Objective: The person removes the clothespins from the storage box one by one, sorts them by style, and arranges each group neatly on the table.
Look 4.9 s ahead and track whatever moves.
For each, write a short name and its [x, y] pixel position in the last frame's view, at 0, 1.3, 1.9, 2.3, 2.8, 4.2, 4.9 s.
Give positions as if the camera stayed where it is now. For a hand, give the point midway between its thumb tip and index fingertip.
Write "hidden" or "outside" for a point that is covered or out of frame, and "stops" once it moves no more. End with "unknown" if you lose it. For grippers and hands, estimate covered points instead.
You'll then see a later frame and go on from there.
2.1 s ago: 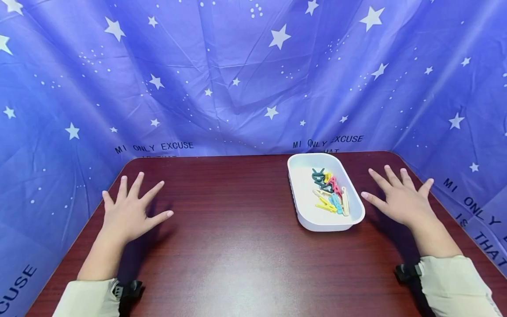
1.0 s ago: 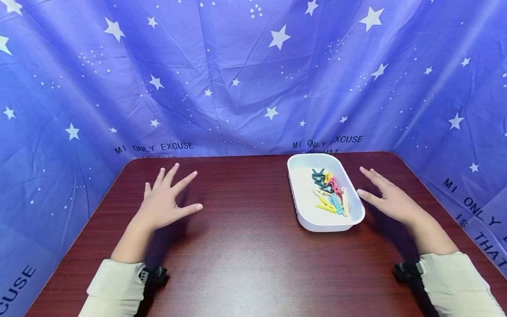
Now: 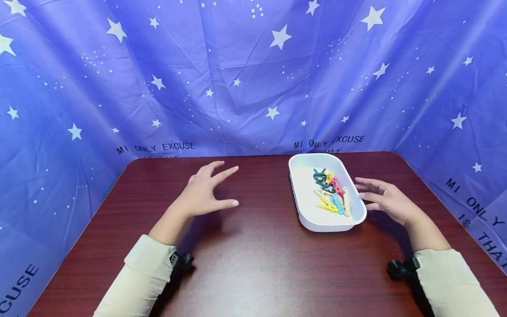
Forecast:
left hand: [240, 186] [284, 177] [306, 173] [320, 172] [328, 168] [334, 173] [335, 178]

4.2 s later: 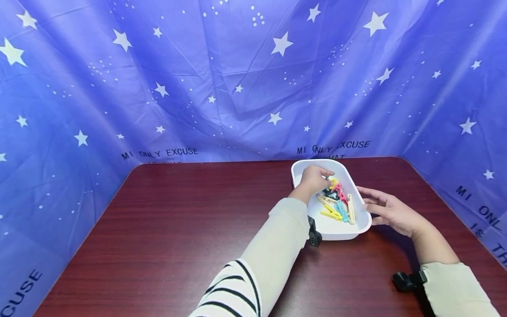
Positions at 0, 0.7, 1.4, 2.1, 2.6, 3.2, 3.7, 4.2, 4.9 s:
small yellow clothespin: [334, 184] [334, 183] [336, 179] [333, 177] [317, 183] [298, 181] [283, 182] [269, 183] [263, 190]
left hand: [338, 179] [339, 184] [340, 178] [334, 175] [319, 179] [296, 179] [281, 185] [269, 190] [264, 196]

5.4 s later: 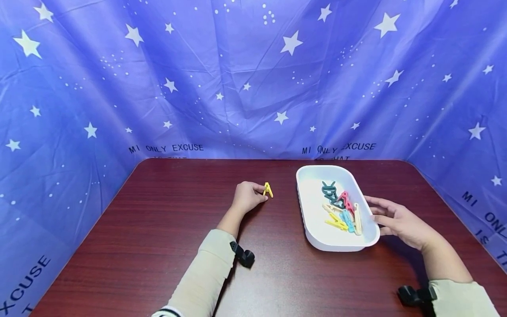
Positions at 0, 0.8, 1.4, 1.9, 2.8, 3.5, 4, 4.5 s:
left hand: [271, 195] [285, 188] [307, 182] [326, 181] [354, 184] [356, 205] [354, 214] [355, 218]

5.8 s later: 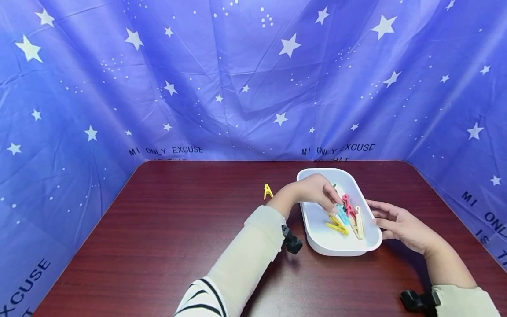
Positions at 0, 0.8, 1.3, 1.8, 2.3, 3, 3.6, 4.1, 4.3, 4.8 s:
light blue clothespin: [342, 215] [319, 202] [297, 194] [268, 188] [248, 187] [247, 196] [247, 196] [252, 193] stops
left hand: [343, 210] [316, 200] [293, 195] [266, 190] [247, 189] [247, 197] [246, 198] [254, 198] [255, 198] [258, 191]

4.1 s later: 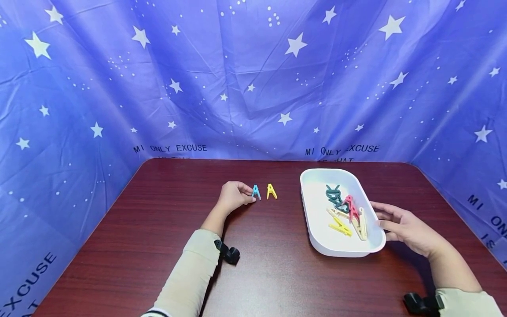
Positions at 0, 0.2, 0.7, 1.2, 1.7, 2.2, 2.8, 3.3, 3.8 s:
left hand: [258, 197] [258, 197] [261, 190] [276, 182] [293, 177] [309, 174] [330, 173] [346, 177] [353, 185]

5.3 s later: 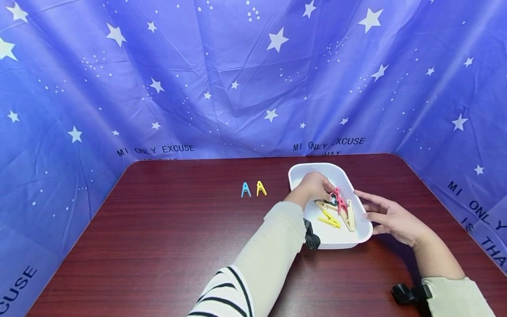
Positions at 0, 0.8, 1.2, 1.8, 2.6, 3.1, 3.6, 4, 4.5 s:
pinkish red clothespin: [337, 195] [333, 189] [333, 185] [328, 183] [299, 186] [277, 189] [256, 187] [250, 190] [240, 187]
left hand: [338, 196] [336, 186] [335, 182] [328, 179] [296, 183] [274, 186] [252, 187] [247, 197] [238, 195]

